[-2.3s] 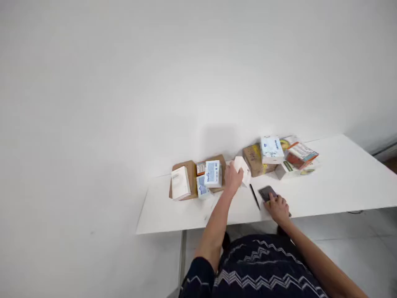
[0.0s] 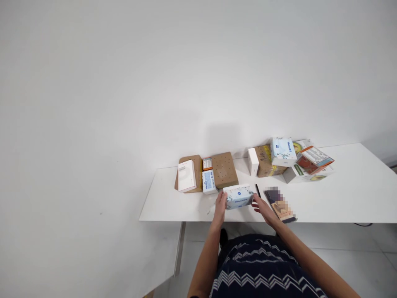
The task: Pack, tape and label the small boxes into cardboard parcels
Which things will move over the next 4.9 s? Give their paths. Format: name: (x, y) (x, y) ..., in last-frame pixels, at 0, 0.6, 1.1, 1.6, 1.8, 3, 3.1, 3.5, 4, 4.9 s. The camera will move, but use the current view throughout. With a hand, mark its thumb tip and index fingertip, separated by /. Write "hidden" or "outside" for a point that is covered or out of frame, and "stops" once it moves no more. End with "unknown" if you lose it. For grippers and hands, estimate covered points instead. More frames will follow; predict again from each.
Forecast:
blue and white tissue pack: (238, 196) (236, 187) (233, 187) (232, 184) (232, 183) (229, 178) stops
black pen: (258, 191) (258, 191) (258, 191) (258, 191) (258, 191) (258, 191) (257, 188) (257, 196) (256, 174) (239, 181)
right hand: (255, 194)/(249, 196) (255, 185)/(247, 185) (248, 184)/(242, 182) (249, 182)/(243, 182) (249, 184)/(242, 184) (248, 190)/(247, 190) (255, 195)/(255, 193) (257, 198)/(257, 200) (251, 175)/(248, 173) (232, 179)/(231, 180)

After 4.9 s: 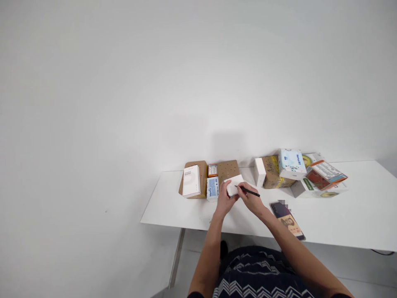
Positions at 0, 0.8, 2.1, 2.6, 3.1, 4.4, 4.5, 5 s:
blue and white tissue pack: (234, 185) (236, 187) (235, 183) (235, 179) (233, 180) (250, 201) (253, 208) (253, 190)
black pen: (248, 191) (260, 204) hidden (262, 205) stops
smartphone with picture case: (288, 221) (288, 221) (255, 214) (243, 208) (248, 209) (288, 227) stops
left hand: (238, 195)/(231, 182) (238, 196)/(231, 182) (237, 195)/(231, 182) (234, 188)/(231, 182) (236, 194)/(230, 182) (248, 210)/(247, 193) (251, 216)/(253, 198) (237, 200)/(233, 189)
right hand: (239, 189)/(238, 189) (260, 211)/(262, 212) (257, 199)/(242, 199) (244, 193)/(230, 195) (250, 194)/(235, 193) (257, 212)/(256, 189) (257, 216)/(252, 192) (258, 195)/(260, 176)

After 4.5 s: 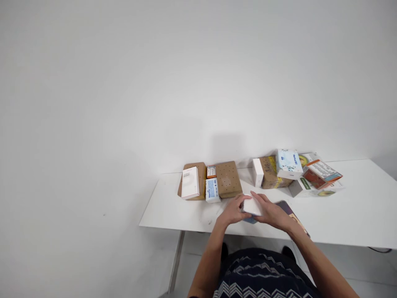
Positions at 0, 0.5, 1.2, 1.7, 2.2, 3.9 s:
slim white box: (257, 172) (257, 172) (257, 172) (257, 172) (243, 171) (249, 167)
blue and white tissue pack: (252, 208) (252, 190) (256, 157) (271, 152) (266, 159) (266, 159)
left hand: (251, 216)/(252, 197) (237, 200)/(232, 190) (233, 206)/(233, 200) (230, 203)/(231, 198) (227, 189)/(218, 182) (227, 189)/(217, 183)
right hand: (256, 216)/(250, 192) (256, 195)/(259, 176) (257, 167)/(273, 151) (269, 155)/(283, 145) (249, 178)/(248, 179) (251, 175)/(253, 168)

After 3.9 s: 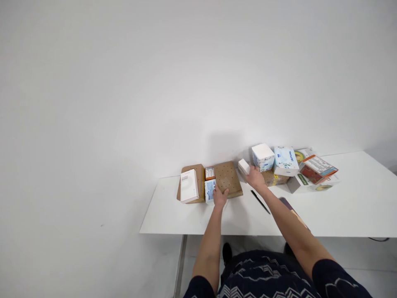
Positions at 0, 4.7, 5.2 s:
slim white box: (244, 168) (253, 174) (253, 174)
brown cardboard box with yellow tape: (228, 179) (244, 212) (243, 211)
left hand: (227, 190)/(216, 184) (221, 211)/(221, 206) (255, 223)/(253, 212)
right hand: (249, 174)/(251, 168) (266, 204)/(261, 204) unknown

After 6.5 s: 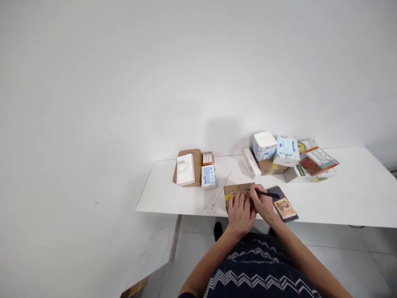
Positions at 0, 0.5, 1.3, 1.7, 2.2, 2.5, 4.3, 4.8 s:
black pen: (264, 194) (261, 193) (283, 187) (263, 192) stops
smartphone with picture case: (283, 204) (283, 204) (283, 204) (283, 204) (280, 199) (280, 199) (255, 210) (255, 209)
right hand: (252, 189)/(251, 192) (250, 189)/(249, 193) (264, 183)/(261, 187) (259, 197)/(261, 200) (272, 198)/(280, 192) (275, 203)/(283, 195) (257, 199)/(240, 197) (256, 199)/(239, 197)

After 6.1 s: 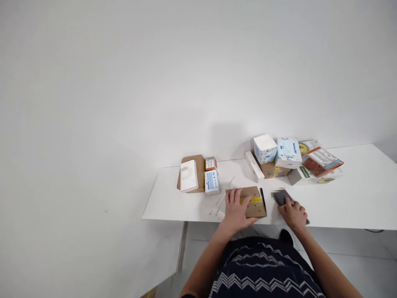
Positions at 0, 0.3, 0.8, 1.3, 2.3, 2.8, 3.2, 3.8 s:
blue and white tissue pack: (212, 182) (212, 182) (212, 182) (211, 181) (235, 213) (243, 200) (241, 200) (243, 210)
brown cardboard box with yellow tape: (247, 202) (244, 202) (246, 207) (241, 166) stops
left hand: (257, 222)/(251, 197) (246, 222)/(247, 192) (229, 203)/(225, 186) (218, 191)/(210, 185) (225, 209)/(231, 215) (239, 205)/(234, 200) (229, 201)/(232, 206) (239, 216)/(236, 207)
right hand: (282, 205)/(287, 199) (267, 216)/(264, 193) (249, 214)/(247, 186) (237, 190)/(235, 176) (247, 201)/(246, 198) (255, 201)/(251, 200) (251, 196)/(249, 193) (255, 200)/(252, 206)

